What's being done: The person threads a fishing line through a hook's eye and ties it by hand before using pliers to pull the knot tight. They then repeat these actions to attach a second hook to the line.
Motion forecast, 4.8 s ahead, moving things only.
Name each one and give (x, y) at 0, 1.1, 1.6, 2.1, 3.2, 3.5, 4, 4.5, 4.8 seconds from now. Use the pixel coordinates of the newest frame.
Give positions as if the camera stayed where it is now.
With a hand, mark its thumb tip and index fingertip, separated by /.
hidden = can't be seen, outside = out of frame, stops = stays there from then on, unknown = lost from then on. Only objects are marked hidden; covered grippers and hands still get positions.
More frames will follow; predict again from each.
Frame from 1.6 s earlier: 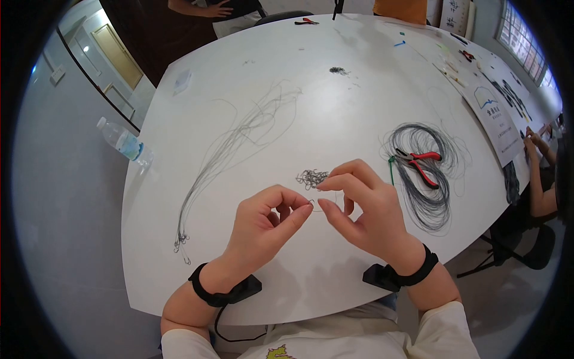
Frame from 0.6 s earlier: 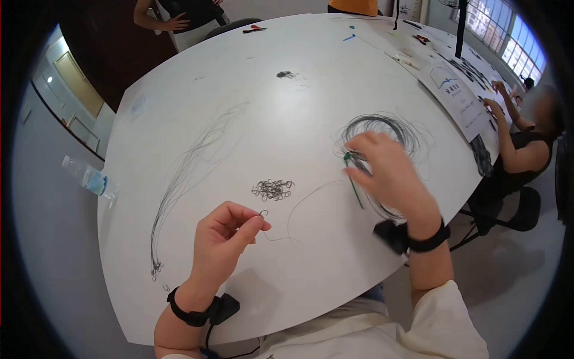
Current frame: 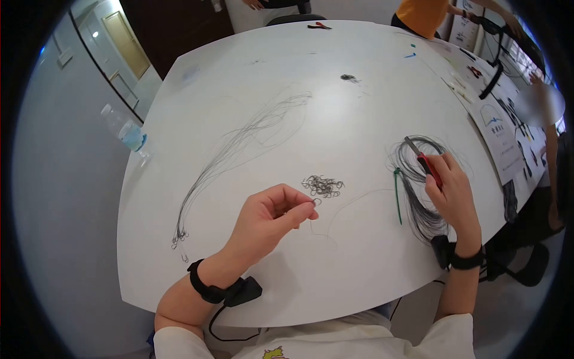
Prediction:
red-handled pliers: (425, 163) (367, 217) (368, 217) (367, 217) (368, 219) (377, 197) (407, 171) (410, 178) (410, 178)
metal fish hook: (317, 202) (322, 216) (322, 215) (321, 215) (322, 216) (323, 212) (332, 224) (324, 220) (326, 211)
strand of fishing line: (335, 215) (323, 233) (323, 233) (322, 233) (322, 234) (326, 225) (350, 206) (326, 241) (324, 238)
left hand: (308, 205)/(308, 205) (315, 223)/(310, 224) unknown
right hand: (427, 181)/(428, 166) (376, 225)/(376, 200) (373, 226)/(377, 202) (374, 227)/(377, 202) (377, 231)/(379, 207) (382, 212)/(393, 189) (407, 173)/(419, 153) (328, 220)/(313, 219) (328, 223)/(327, 226)

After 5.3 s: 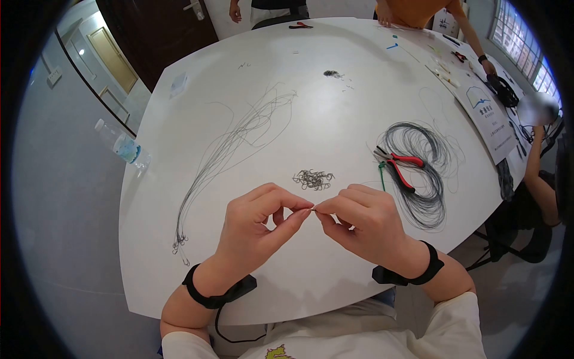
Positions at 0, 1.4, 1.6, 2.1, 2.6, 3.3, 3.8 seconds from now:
metal fish hook: (313, 210) (319, 220) (319, 220) (324, 219) (323, 220) (172, 239) (182, 242)
strand of fishing line: (319, 215) (341, 196) (340, 196) (341, 196) (340, 196) (232, 207) (199, 197)
left hand: (302, 213)/(306, 210) (313, 221)/(307, 226) (312, 219)/(306, 226) (314, 221)/(309, 225) (315, 224)/(315, 217) (169, 242)/(167, 245) (177, 243)/(182, 252)
right hand: (325, 213)/(325, 214) (329, 225)/(332, 220) (328, 224)/(331, 221) (333, 222)/(336, 217) (337, 225)/(339, 222) (370, 141)/(372, 138) (267, 109)/(251, 98)

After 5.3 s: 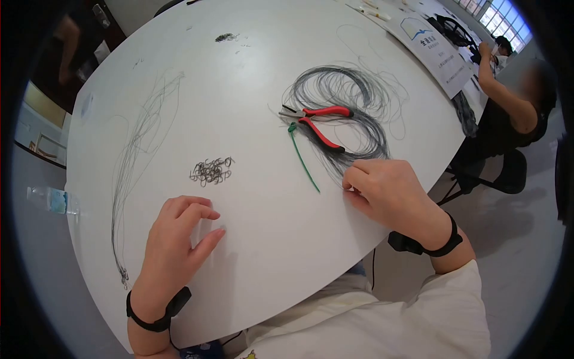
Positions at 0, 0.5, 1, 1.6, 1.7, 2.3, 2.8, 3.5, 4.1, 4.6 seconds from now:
strand of fishing line: (342, 184) (320, 210) (253, 194) (160, 217) (153, 239) (172, 256) (196, 187) (208, 196) (197, 180) (202, 183)
left hand: (215, 233)/(209, 221) (246, 236)/(249, 226) (251, 208)/(249, 212) (156, 251)/(156, 256) (148, 266)/(147, 271) (131, 314)/(121, 292) (200, 192)/(205, 182) (203, 199)/(206, 200) (191, 189)/(193, 194) (193, 189)/(195, 193)
right hand: (353, 191)/(359, 188) (336, 216)/(338, 213) (262, 248)/(262, 242) (189, 224)/(169, 202) (177, 232)/(167, 221) (196, 196)/(201, 196) (210, 183)/(219, 179) (214, 194)/(217, 188) (253, 132)/(254, 126) (236, 157)/(235, 153)

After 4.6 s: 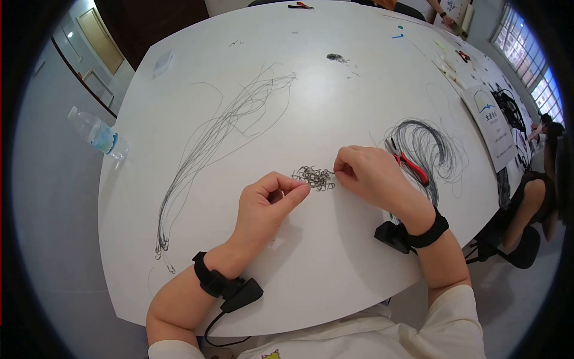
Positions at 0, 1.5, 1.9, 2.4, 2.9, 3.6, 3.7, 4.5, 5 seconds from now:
left hand: (303, 189)/(301, 193) (305, 190)/(304, 192) (309, 193)/(308, 196) stops
right hand: (344, 173)/(344, 170) (333, 185)/(336, 181) (328, 195)/(332, 194) (335, 191)/(338, 189) (326, 194)/(332, 192) (325, 192)/(331, 190) (325, 194)/(332, 192) (333, 193)/(335, 191) (326, 200)/(324, 183)

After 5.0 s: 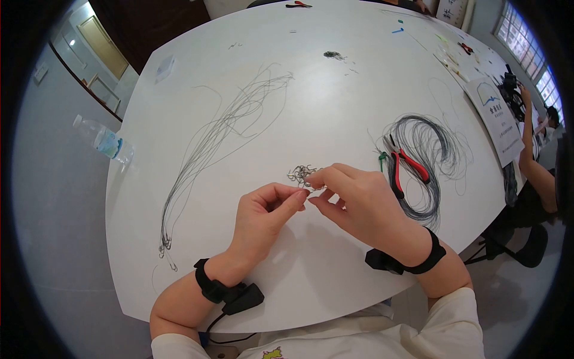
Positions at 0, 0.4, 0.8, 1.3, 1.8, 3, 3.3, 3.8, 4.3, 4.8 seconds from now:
strand of fishing line: (311, 191) (309, 191) (311, 190) (311, 191) (311, 194) (349, 166) (344, 188) (340, 217) (329, 214) (322, 218)
metal fish hook: hidden hidden hidden hidden hidden hidden hidden hidden (327, 185) (320, 197)
left hand: (301, 193)/(305, 194) (301, 194)/(307, 193) (303, 190)/(312, 185) (304, 193)/(306, 194) (304, 199)/(304, 198) (287, 166)/(286, 165) (293, 187)/(292, 189) (311, 210)/(309, 210) (308, 206)/(308, 206) (305, 205)/(303, 205)
right hand: (318, 199)/(315, 182) (319, 194)/(325, 193) (320, 194)/(328, 191) (319, 195)/(327, 192) (323, 197)/(328, 194) (498, 114)/(485, 129) (512, 106)/(513, 107) (353, 166)/(346, 155) (338, 185)/(336, 180) (331, 198)/(333, 194)

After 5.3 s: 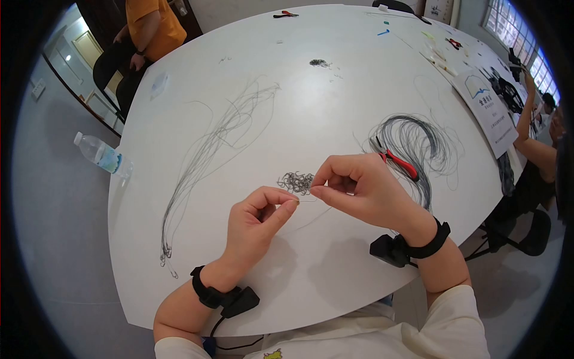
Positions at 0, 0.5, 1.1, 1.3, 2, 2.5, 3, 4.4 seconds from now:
strand of fishing line: (312, 220) (311, 221) (311, 222) (311, 222) (305, 230) (330, 165) (330, 166) (308, 219)
metal fish hook: (309, 189) (307, 196) (310, 199) (309, 201) (298, 204) stops
right hand: (320, 192)/(325, 191) (314, 198)/(321, 197) (319, 200)/(324, 200) (318, 202)/(323, 200) (307, 212)/(306, 199) (311, 208)/(314, 206) (312, 205)/(318, 205) (319, 204)/(312, 192)

